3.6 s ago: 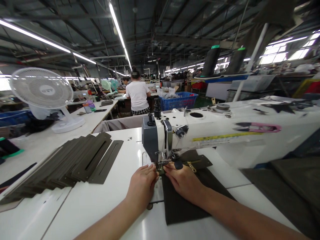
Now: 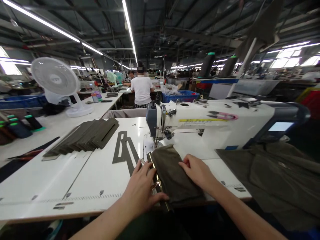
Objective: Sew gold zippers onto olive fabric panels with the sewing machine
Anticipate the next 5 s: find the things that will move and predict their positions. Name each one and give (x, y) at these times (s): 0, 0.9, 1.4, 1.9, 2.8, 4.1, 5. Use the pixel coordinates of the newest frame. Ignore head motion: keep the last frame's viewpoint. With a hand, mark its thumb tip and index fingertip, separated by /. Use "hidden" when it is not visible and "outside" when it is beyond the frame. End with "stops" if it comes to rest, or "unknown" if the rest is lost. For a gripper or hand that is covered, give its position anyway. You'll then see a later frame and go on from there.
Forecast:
olive fabric panel with gold zipper: (173, 176) (177, 175) (178, 176) (178, 177) (177, 177) (180, 176) (179, 164)
olive slotted zipper frame piece: (131, 157) (131, 157) (131, 157) (131, 157) (150, 178) (163, 178) (162, 163)
olive slotted zipper frame piece: (120, 147) (120, 147) (120, 147) (120, 147) (133, 166) (122, 140) (122, 140)
left hand: (169, 200)/(158, 169) (169, 201)/(159, 161) (170, 202)/(158, 161) (155, 187)/(155, 185) (142, 202)/(147, 175) (151, 166)/(156, 164) (151, 162)/(158, 159)
right hand: (182, 161)/(185, 165) (174, 165)/(169, 157) (173, 174)/(172, 155) (164, 174)/(158, 161) (163, 168)/(157, 156) (165, 167)/(156, 155) (160, 165)/(156, 150)

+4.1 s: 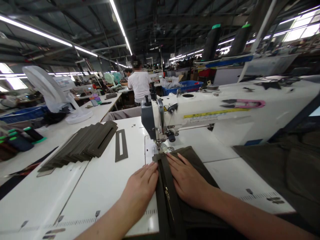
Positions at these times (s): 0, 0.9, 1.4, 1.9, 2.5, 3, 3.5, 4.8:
olive fabric panel with gold zipper: (190, 190) (187, 173) (185, 175) (186, 181) (184, 169) (185, 164) (184, 166) (187, 164)
olive slotted zipper frame piece: (167, 197) (163, 177) (164, 179) (164, 184) (166, 172) (166, 167) (167, 169) (163, 164)
left hand: (153, 178)/(159, 174) (152, 172)/(161, 166) (153, 171)/(160, 166) (153, 174)/(161, 166) (160, 160)/(166, 156) (159, 160)/(165, 155) (160, 160)/(165, 156) (154, 166)/(163, 160)
right hand: (170, 176)/(158, 162) (163, 175)/(157, 156) (166, 173)/(161, 155) (169, 178)/(157, 160) (171, 167)/(162, 153) (172, 167)/(162, 153) (173, 166)/(161, 152) (170, 191)/(167, 189)

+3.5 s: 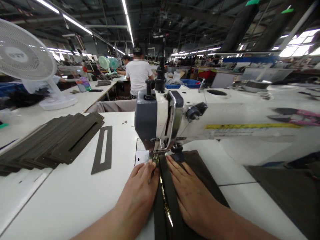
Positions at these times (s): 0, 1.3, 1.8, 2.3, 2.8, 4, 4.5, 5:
olive fabric panel with gold zipper: (189, 193) (195, 193) (194, 191) (190, 174) (185, 165) stops
olive slotted zipper frame piece: (166, 197) (160, 188) (162, 186) (162, 173) (160, 164) stops
left hand: (156, 180)/(163, 172) (147, 189)/(159, 180) (164, 196)/(162, 188) (158, 177)/(161, 174) (150, 173)/(158, 171) (155, 188)/(162, 191) (156, 189)/(160, 192) (156, 193)/(158, 198)
right hand: (172, 189)/(158, 167) outside/(163, 232) (170, 236)/(160, 227) (167, 206)/(159, 203) (163, 189)/(159, 191) (169, 159)/(166, 163) (168, 155)/(166, 157) (168, 157)/(167, 158)

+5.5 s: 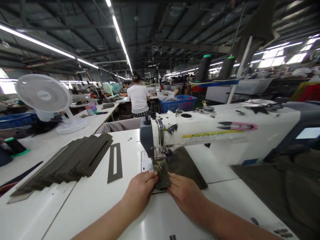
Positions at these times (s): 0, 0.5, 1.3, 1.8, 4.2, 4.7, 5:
olive fabric panel with gold zipper: (180, 169) (179, 164) (177, 160) (177, 159) (177, 187) (179, 178) (179, 179)
olive slotted zipper frame piece: (161, 172) (161, 167) (160, 165) (160, 165) (172, 169) (181, 173) (177, 167)
left hand: (154, 183)/(161, 181) (156, 175)/(160, 174) (154, 172)/(158, 173) (154, 171)/(157, 172) (153, 202)/(150, 201) (200, 204)/(206, 202) (212, 219)/(212, 194)
right hand: (166, 185)/(159, 186) (166, 177)/(158, 178) (165, 168)/(159, 171) (165, 167)/(160, 171) (176, 156)/(176, 153) (166, 133)/(167, 131) unknown

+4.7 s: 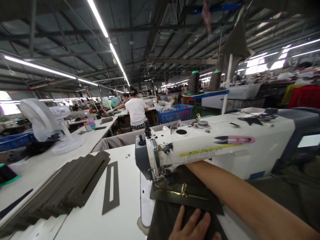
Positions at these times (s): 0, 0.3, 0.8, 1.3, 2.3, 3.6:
olive fabric panel with gold zipper: (184, 203) (183, 204) (188, 213) (188, 212) (191, 211) (181, 221)
olive slotted zipper frame piece: (185, 196) (180, 189) (186, 189) (187, 187) (186, 179) (174, 204)
left hand: (212, 237)/(218, 234) outside/(224, 224) (153, 198)/(160, 196) (156, 199)/(160, 197) (158, 195)/(159, 197) (154, 224)/(161, 227)

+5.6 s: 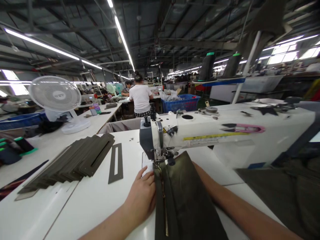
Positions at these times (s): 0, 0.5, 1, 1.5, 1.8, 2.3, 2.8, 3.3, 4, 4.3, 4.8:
olive fabric panel with gold zipper: (185, 199) (187, 201) (186, 202) (182, 200) (184, 198) (182, 190) (185, 191) (183, 183) (177, 174) (176, 173) (180, 174)
olive slotted zipper frame piece: (165, 200) (166, 203) (166, 203) (165, 204) (168, 204) (167, 199) (165, 196) (164, 189) (163, 179) (164, 181) (162, 178)
left hand: (156, 193)/(163, 189) (157, 192)/(163, 188) (153, 189)/(159, 184) (154, 186)/(164, 182) (155, 185)/(164, 180) (153, 195)/(164, 189) (154, 203)/(165, 194) (158, 190)/(165, 185) (153, 183)/(160, 178) (150, 185)/(159, 177) (153, 188)/(161, 181)
right hand: (180, 165)/(178, 165) (186, 159)/(190, 163) (175, 171)/(172, 169) (166, 184)/(160, 173) (167, 181)/(160, 171) (169, 202)/(168, 198) (172, 217)/(161, 209) (170, 204)/(160, 198) (166, 184)/(163, 182) (163, 166)/(167, 168) (163, 198)/(158, 182)

